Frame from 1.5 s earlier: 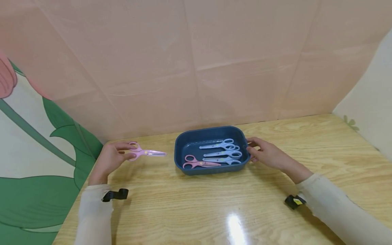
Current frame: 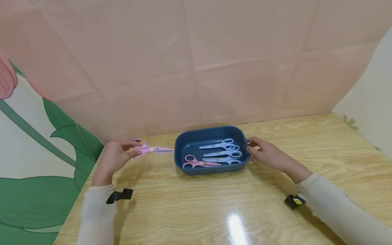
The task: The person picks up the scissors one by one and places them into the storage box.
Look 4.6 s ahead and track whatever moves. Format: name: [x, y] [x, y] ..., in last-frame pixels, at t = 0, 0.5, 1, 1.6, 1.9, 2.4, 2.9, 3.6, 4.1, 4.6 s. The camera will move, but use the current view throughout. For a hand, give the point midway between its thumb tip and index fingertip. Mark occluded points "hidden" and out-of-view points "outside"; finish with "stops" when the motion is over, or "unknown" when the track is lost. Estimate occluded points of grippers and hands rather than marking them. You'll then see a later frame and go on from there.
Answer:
pink scissors: [150, 149] [152, 149] [155, 150] [158, 149] [159, 150] [163, 151] [164, 151] [169, 152] [173, 152] [178, 146]
left hand: [149, 149] [150, 149] [154, 149] [156, 149] [158, 149] [161, 151] [162, 151] [166, 153] [170, 151] [175, 146]

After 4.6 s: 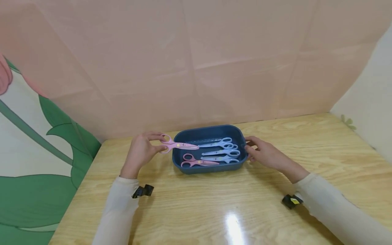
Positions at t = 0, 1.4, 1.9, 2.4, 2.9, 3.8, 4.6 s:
pink scissors: [176, 145] [180, 141] [184, 144] [186, 145] [190, 148] [197, 148] [197, 149]
left hand: [173, 145] [178, 141] [183, 142] [185, 144] [189, 146] [192, 148] [183, 138]

